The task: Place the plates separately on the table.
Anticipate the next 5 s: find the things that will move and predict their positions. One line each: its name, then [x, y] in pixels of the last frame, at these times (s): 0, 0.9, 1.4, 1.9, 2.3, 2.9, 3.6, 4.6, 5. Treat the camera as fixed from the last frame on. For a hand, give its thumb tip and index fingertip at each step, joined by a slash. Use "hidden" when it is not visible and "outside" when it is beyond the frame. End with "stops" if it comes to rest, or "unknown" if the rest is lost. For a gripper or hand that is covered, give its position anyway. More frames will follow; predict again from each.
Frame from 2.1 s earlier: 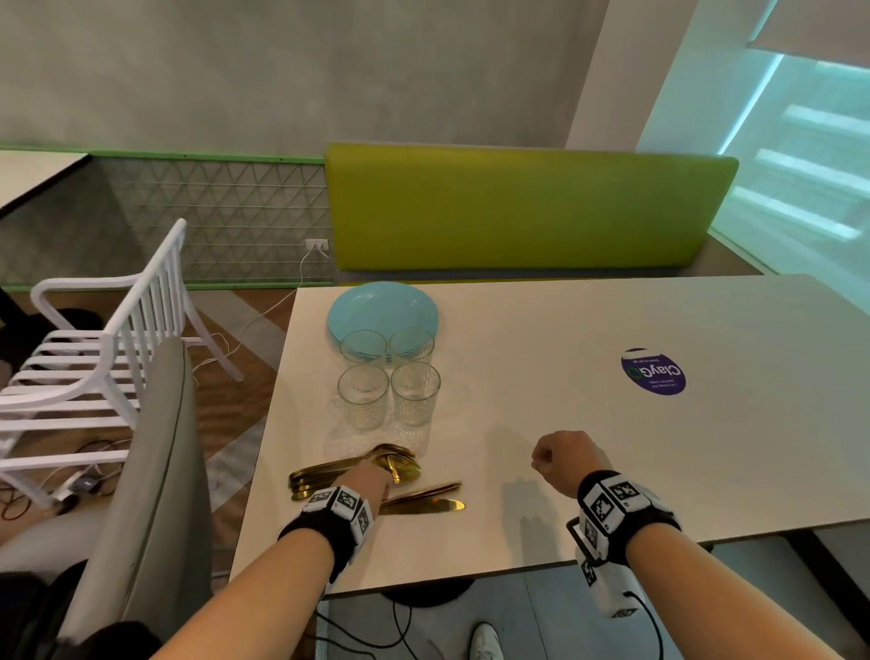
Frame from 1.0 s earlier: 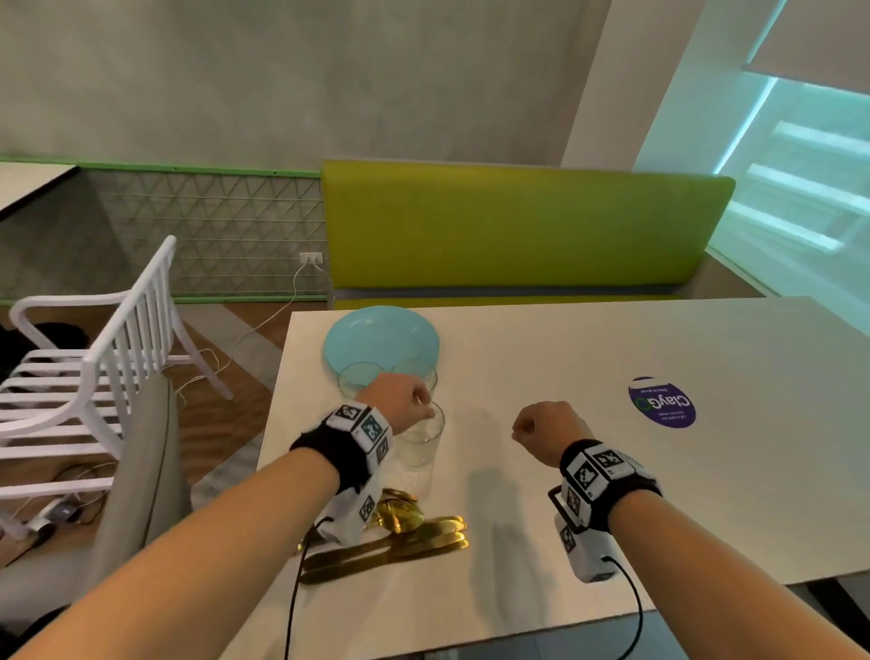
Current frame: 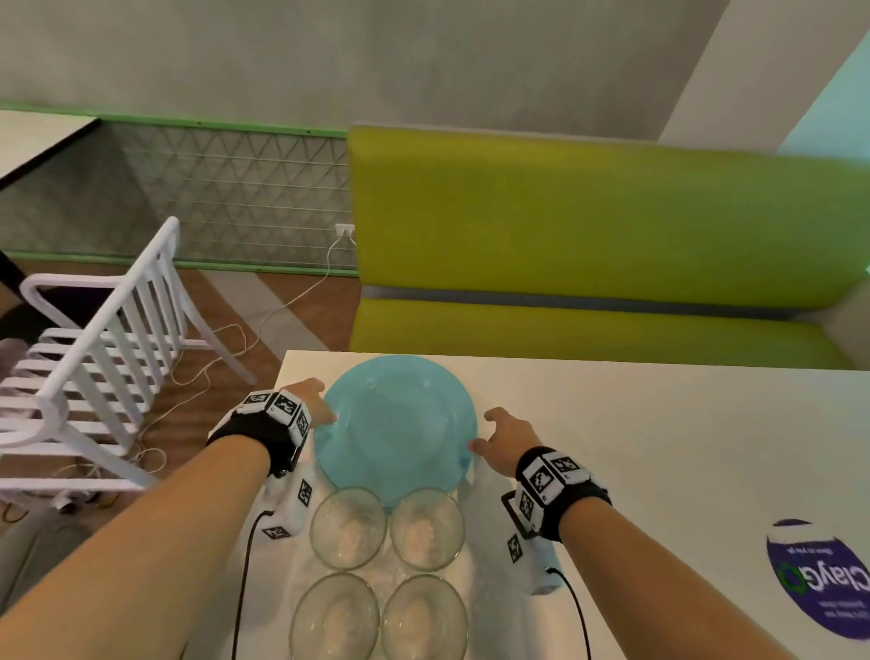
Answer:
light blue plate: [396, 427] [408, 393] [483, 377] [696, 650] outside outside outside outside outside
light blue plate: hidden hidden hidden outside outside [665, 588] [605, 590] [601, 607] [607, 613]
left hand: [333, 417]/[316, 384] [339, 394]/[331, 359] [384, 373]/[380, 324] [568, 610]/[546, 591] [725, 655]/[610, 587] [601, 544]/[564, 530] [517, 530]/[490, 516] [504, 541]/[483, 528] [514, 545]/[492, 534]
right hand: [469, 441]/[487, 416] [468, 427]/[490, 392] [564, 431]/[587, 385] outside outside outside outside outside outside

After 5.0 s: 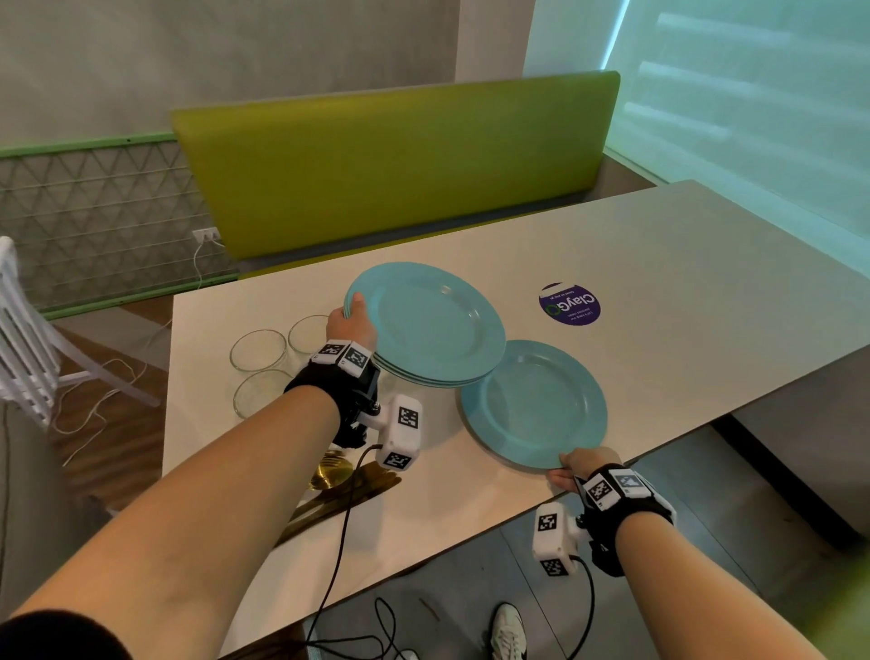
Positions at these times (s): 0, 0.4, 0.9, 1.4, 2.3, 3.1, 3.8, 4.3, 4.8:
light blue plate: [424, 321] [432, 326] [434, 326] [489, 313] [638, 283] [685, 340] [694, 342] stops
light blue plate: hidden hidden hidden hidden [546, 276] [540, 278] [562, 277] [568, 280] [575, 281]
left hand: [354, 291]/[352, 312] [361, 295]/[360, 315] [363, 298]/[361, 316] [413, 275]/[420, 300] [503, 246]/[503, 264] [487, 258]/[476, 273] [511, 255]/[500, 271] [517, 254]/[507, 270] [522, 256]/[513, 272]
right hand: [563, 459]/[566, 454] [563, 456]/[566, 451] [562, 459]/[567, 455] [594, 322]/[586, 343] [704, 294]/[695, 302] [737, 366]/[727, 369] [726, 396]/[736, 392] [724, 382]/[728, 385] [734, 380]/[733, 384]

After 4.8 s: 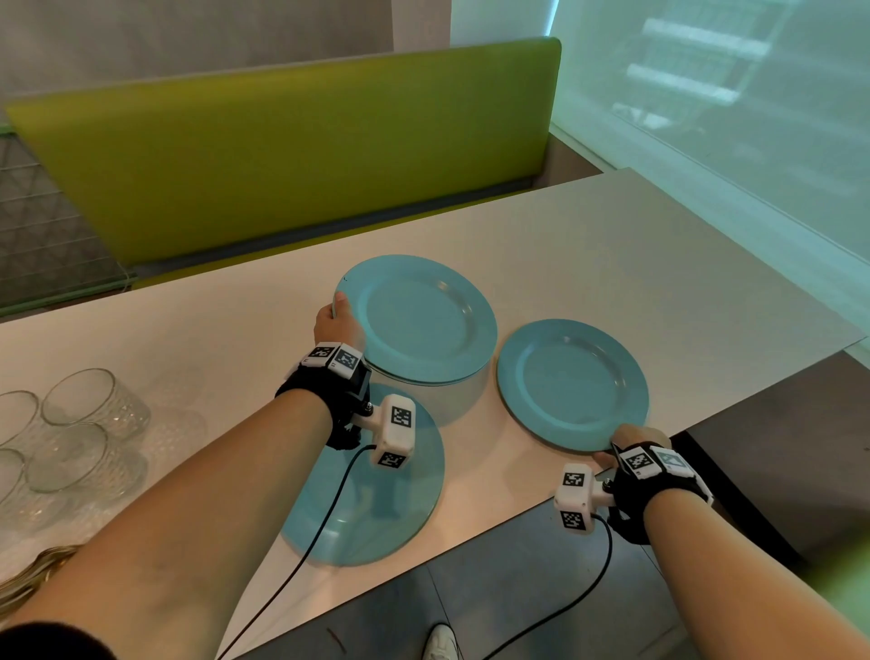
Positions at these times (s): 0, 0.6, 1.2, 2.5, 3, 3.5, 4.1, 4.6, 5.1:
light blue plate: [572, 384] [575, 385] [563, 361] stops
light blue plate: [416, 317] [421, 317] [432, 315] [381, 280] [406, 277] [414, 283] [414, 284] [413, 284] [424, 282]
left hand: [336, 292]/[343, 306] [342, 292]/[348, 307] [345, 285]/[359, 303] [212, 311]/[228, 323] [247, 326]/[242, 331] [248, 345]/[246, 346] [259, 344]/[255, 343] unknown
right hand: [612, 431]/[617, 430] [607, 426]/[613, 431] [571, 343]/[589, 339] [430, 277]/[438, 291] [451, 283]/[460, 295] [461, 292]/[468, 303] [460, 293]/[468, 303] [459, 292]/[466, 301] [470, 291]/[475, 299]

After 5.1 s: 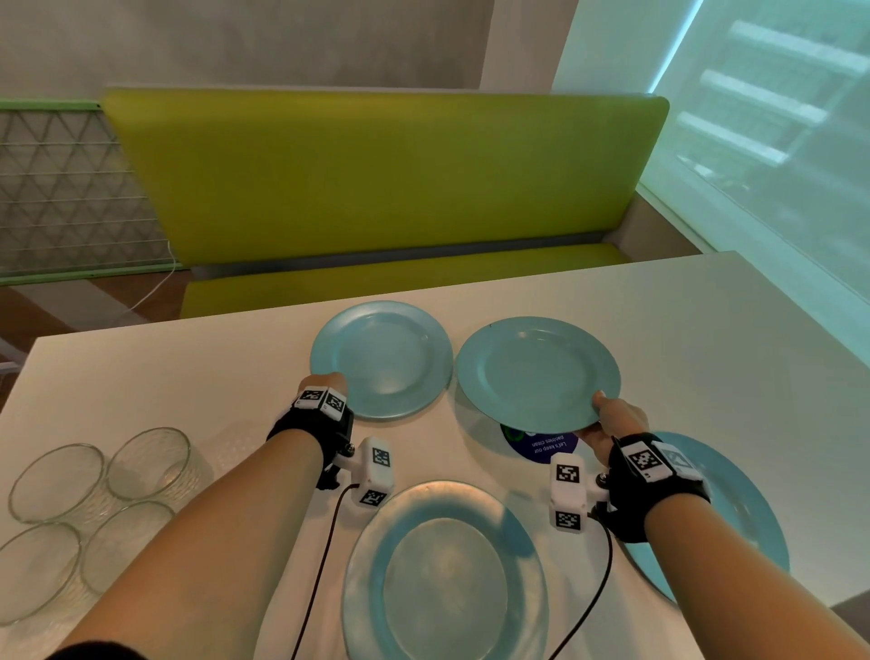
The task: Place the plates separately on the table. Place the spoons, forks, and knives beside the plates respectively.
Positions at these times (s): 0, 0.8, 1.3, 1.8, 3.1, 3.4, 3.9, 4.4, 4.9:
light blue plate: [537, 374] [591, 360] [574, 343] [578, 337] [576, 331] stops
left hand: [338, 392]/[335, 393] [401, 334]/[386, 331] [403, 337]/[395, 335] [402, 335]/[410, 336] [405, 345]/[415, 341] [411, 347]/[420, 344] [412, 373]/[419, 366] [380, 505]/[375, 512] outside
right hand: [591, 395]/[589, 401] [624, 388]/[623, 391] [593, 380]/[591, 386] [595, 374]/[595, 381] [600, 370]/[597, 375] [601, 379]/[597, 382] [590, 401]/[584, 402] [540, 478]/[535, 484] [386, 658]/outside

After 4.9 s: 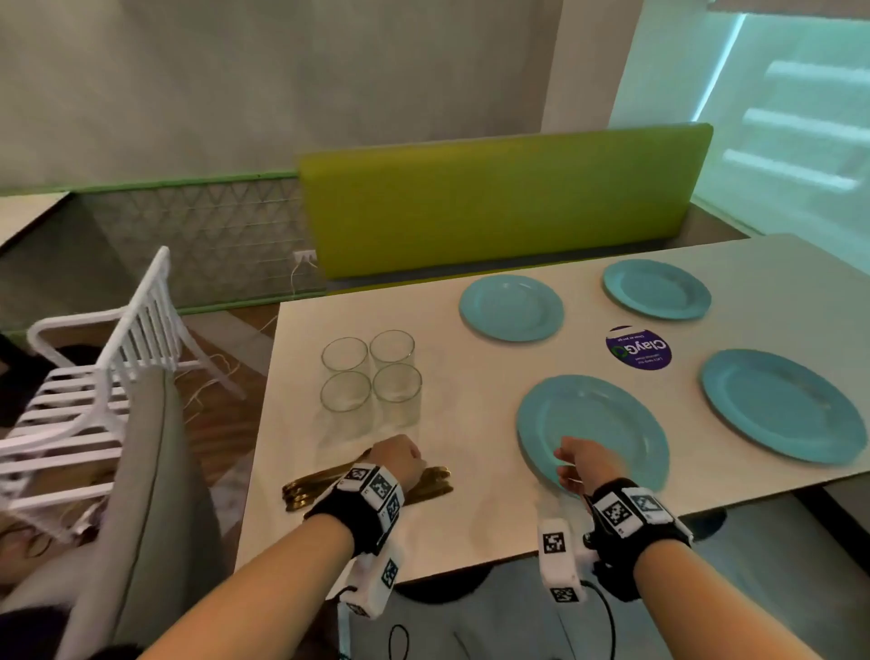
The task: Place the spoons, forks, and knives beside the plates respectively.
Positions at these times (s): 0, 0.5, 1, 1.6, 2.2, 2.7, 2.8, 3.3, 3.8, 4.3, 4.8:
bunch of gold forks and spoons: [333, 479] [357, 470] [356, 470] [368, 454] [548, 422] [627, 402] [622, 393] [577, 379] [578, 375] [584, 377] [595, 379]
gold spoon: hidden hidden hidden hidden hidden [656, 392] [672, 393] [675, 417] [659, 416] stops
left hand: [422, 459]/[421, 463] [378, 479]/[346, 455] [349, 484]/[341, 476] [362, 457]/[363, 453] [553, 431]/[557, 437] [643, 404]/[648, 405] [638, 396]/[642, 396] [592, 382]/[598, 379] [596, 379]/[602, 371] [605, 381]/[609, 372] [616, 383]/[621, 374]
right hand: [563, 446]/[560, 450] [557, 460]/[553, 456] [554, 457]/[548, 457] [548, 453]/[543, 451] [560, 409]/[550, 415] [648, 391]/[649, 397] [663, 390]/[665, 396] [663, 421]/[669, 427] [662, 410]/[660, 423] stops

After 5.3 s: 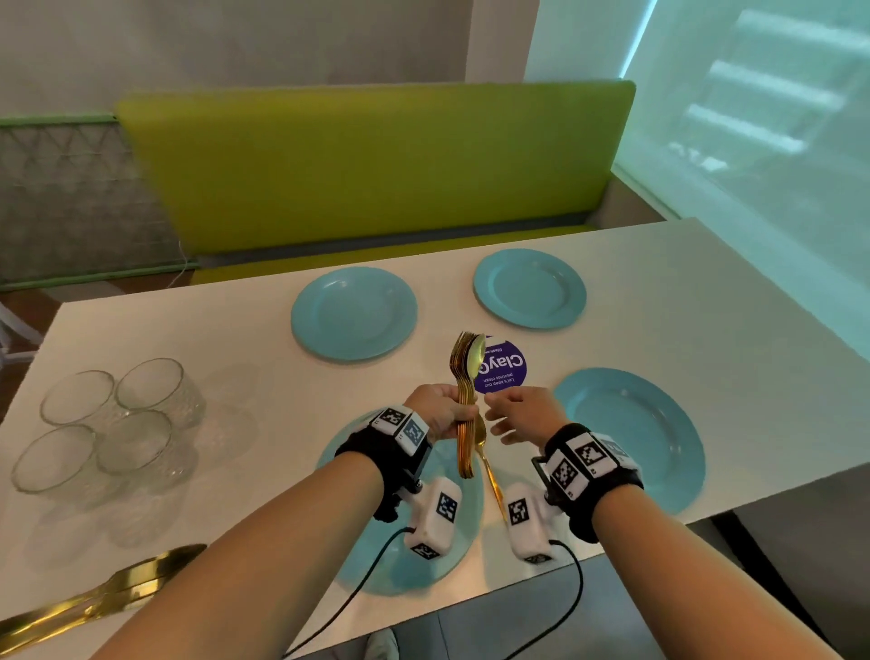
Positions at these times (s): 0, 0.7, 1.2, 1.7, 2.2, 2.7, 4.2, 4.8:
bunch of gold forks and spoons: [465, 399] [537, 384] [535, 342] [545, 342] [546, 344] [548, 347] [469, 324] [439, 272]
gold spoon: hidden [572, 391] [684, 392] [685, 410] [679, 409] [680, 408] [680, 397] [680, 397]
gold spoon: hidden hidden hidden hidden hidden hidden [475, 330] [584, 267]
left hand: [477, 414]/[477, 406] [545, 399]/[549, 392] [543, 357]/[544, 348] [550, 354]/[551, 345] [552, 357]/[552, 348] [553, 359]/[555, 349] [477, 351]/[477, 344] [450, 277]/[449, 276]
right hand: [485, 395]/[484, 408] [570, 390]/[571, 392] [684, 388]/[682, 395] [693, 410]/[691, 417] [698, 413]/[691, 421] [702, 413]/[697, 424] [476, 338]/[471, 340] [585, 265]/[592, 271]

